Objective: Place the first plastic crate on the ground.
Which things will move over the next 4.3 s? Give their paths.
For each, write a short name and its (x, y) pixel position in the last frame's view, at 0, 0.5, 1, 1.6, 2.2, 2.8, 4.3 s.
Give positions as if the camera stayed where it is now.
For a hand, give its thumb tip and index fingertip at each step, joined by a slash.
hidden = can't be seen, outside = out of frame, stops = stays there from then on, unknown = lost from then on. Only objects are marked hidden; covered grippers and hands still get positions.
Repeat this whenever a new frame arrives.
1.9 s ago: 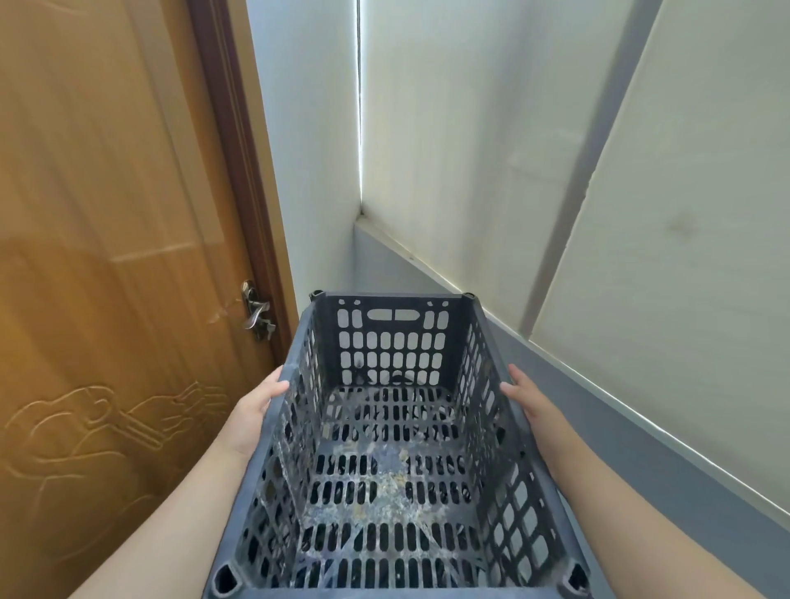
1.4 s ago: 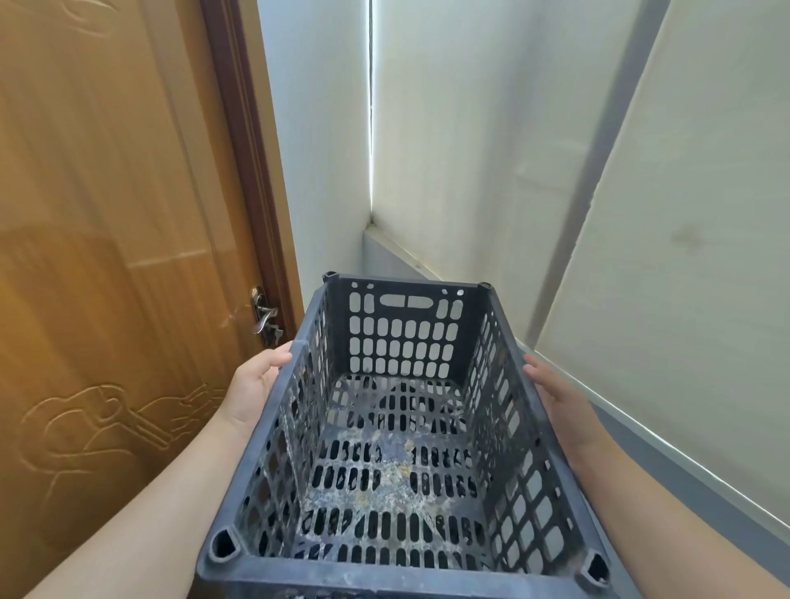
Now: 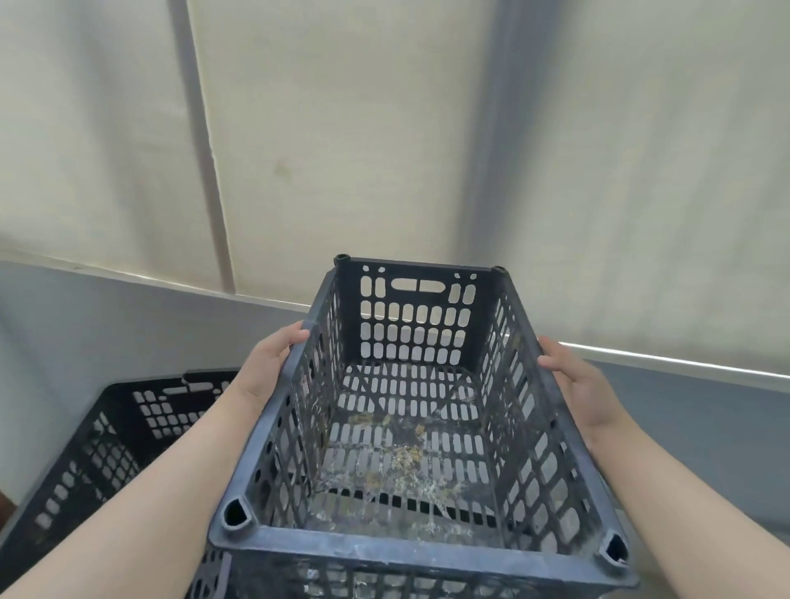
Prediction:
dirty black plastic crate with corner sockets: (413, 426) (543, 476) (487, 529) (449, 593) outside outside (431, 555)
left hand: (308, 333)/(333, 332) (455, 389)/(458, 372) (420, 474)/(422, 447) (407, 550)/(405, 525) (400, 579)/(393, 549) (394, 575)/(395, 549) (436, 549)/(426, 516)
right hand: (539, 356)/(515, 337) (658, 414)/(633, 393) (575, 496)/(577, 466) (513, 576)/(518, 549) outside/(504, 572) (493, 593)/(501, 567) (505, 546)/(507, 522)

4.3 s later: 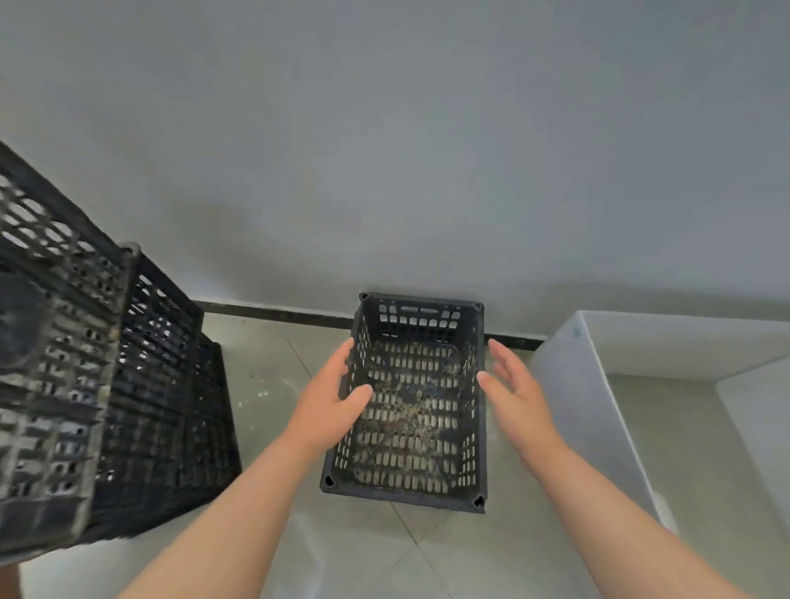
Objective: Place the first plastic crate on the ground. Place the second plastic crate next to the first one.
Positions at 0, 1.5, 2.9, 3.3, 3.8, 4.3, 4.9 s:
black plastic crate with cracked rim: (52, 358) (52, 358) (60, 404) (39, 406) (105, 373) (314, 365) (426, 380)
right hand: (482, 373)/(489, 338) outside outside outside (9, 272)/(4, 140) (474, 302)/(419, 149) (721, 358)/(690, 223)

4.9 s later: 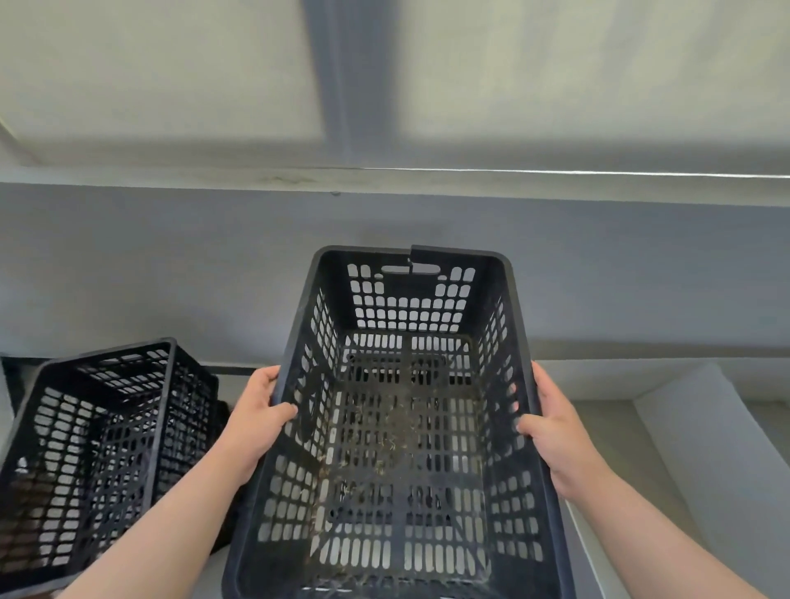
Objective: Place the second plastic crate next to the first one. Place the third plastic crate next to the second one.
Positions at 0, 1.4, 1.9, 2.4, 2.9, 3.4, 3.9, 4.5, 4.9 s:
black plastic crate with cracked rim: (401, 432) (396, 418) (396, 424) (396, 427) (398, 428) (399, 424) (408, 407) stops
left hand: (293, 406)/(290, 374) (324, 403)/(322, 383) (327, 404)/(325, 386) (330, 405)/(333, 384) (331, 401)/(335, 384) (337, 402)/(321, 373) (322, 371)/(316, 344) (236, 339)/(236, 308) (167, 403)/(163, 365)
right hand: (524, 427)/(510, 363) (469, 416)/(474, 375) (466, 417)/(472, 378) (464, 424)/(470, 389) (462, 421)/(469, 388) (464, 418)/(482, 386) (453, 376)/(462, 347) (427, 336)/(431, 303) (369, 357)/(366, 320)

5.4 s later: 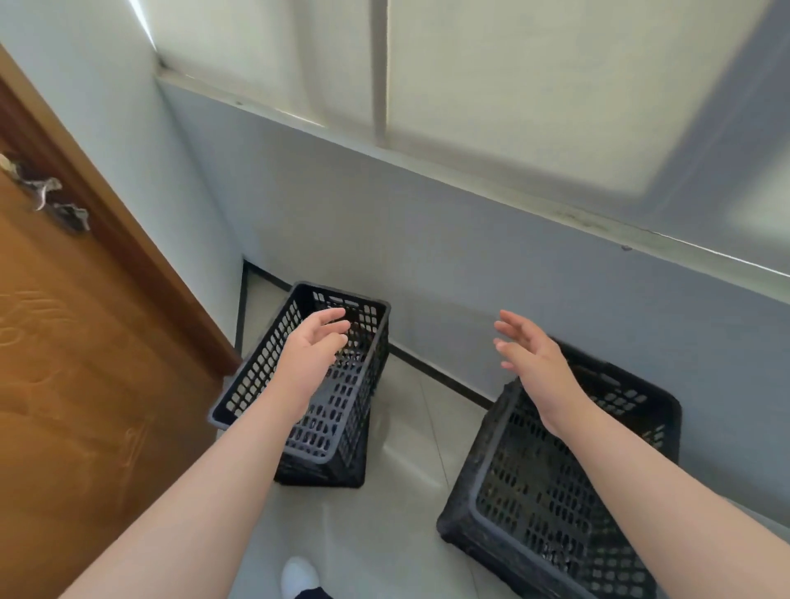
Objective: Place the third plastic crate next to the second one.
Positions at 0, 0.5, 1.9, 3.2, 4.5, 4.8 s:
black slotted plastic crate: (318, 383) (318, 383) (318, 383) (312, 384) (349, 276) (380, 282)
left hand: (341, 336)/(348, 312) (240, 304)/(249, 289) (252, 330)/(253, 318) (251, 344)/(264, 325) unknown
right hand: (500, 341)/(498, 310) (376, 310)/(384, 287) (351, 352)/(374, 342) (355, 371)/(361, 346) (438, 215)/(438, 190) (493, 228)/(481, 203)

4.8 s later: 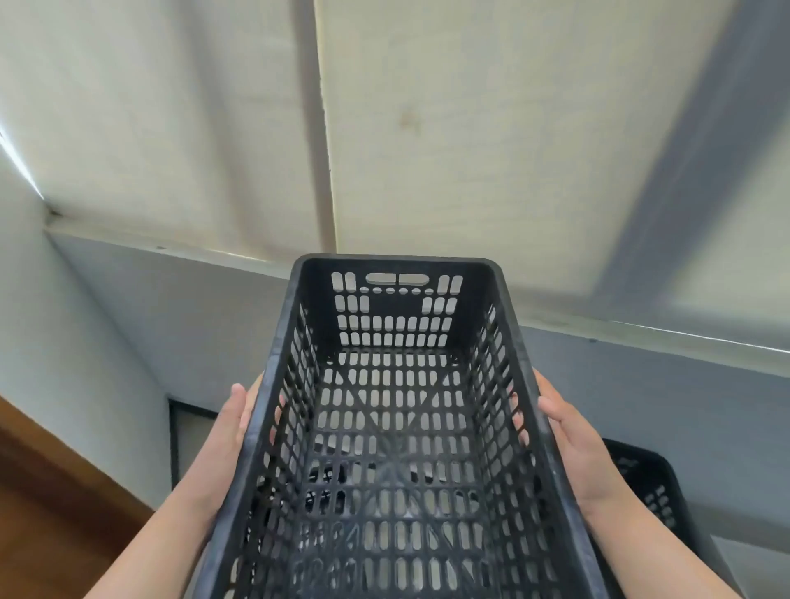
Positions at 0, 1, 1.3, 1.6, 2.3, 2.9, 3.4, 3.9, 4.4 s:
black slotted plastic crate: (395, 451) (752, 596) (784, 576) (748, 549) (709, 524) (688, 528) (683, 531) (691, 545) (702, 552)
left hand: (245, 377)/(287, 367) (569, 457)/(585, 448) (639, 463)/(636, 444) (588, 451)/(607, 444) (596, 456)/(577, 436) (594, 476)/(580, 449) (599, 478)/(590, 450) (612, 482)/(598, 458) (610, 496)/(625, 477)
right hand: (531, 396)/(504, 364) outside outside outside outside outside/(777, 499) outside/(779, 499) outside/(783, 507) outside

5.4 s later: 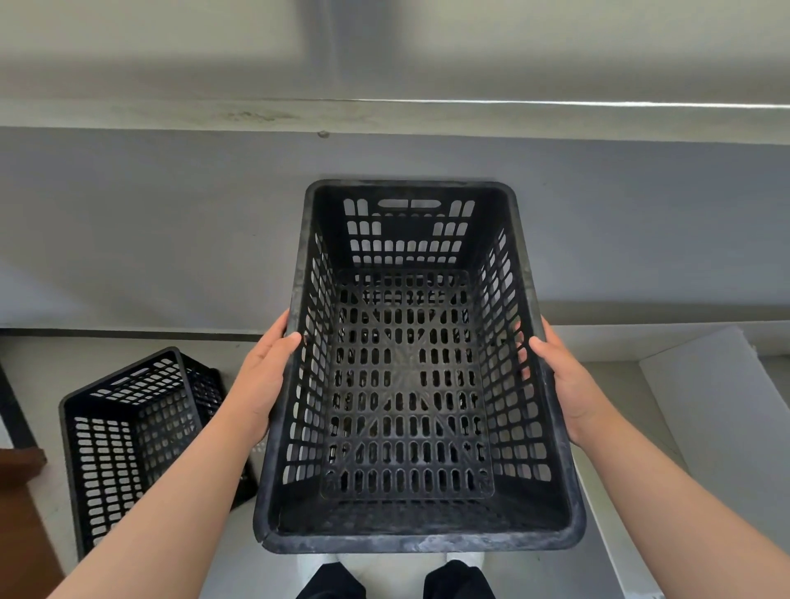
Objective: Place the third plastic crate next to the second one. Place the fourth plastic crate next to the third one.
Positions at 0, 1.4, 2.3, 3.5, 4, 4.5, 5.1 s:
left hand: (295, 333)/(296, 308) (263, 341)/(258, 297) outside outside outside (4, 490)/(6, 477) (70, 484)/(69, 479)
right hand: (527, 335)/(520, 309) (543, 364)/(567, 320) (368, 371)/(373, 308) outside (13, 391)/(26, 360) (140, 422)/(149, 398) (188, 434)/(188, 419)

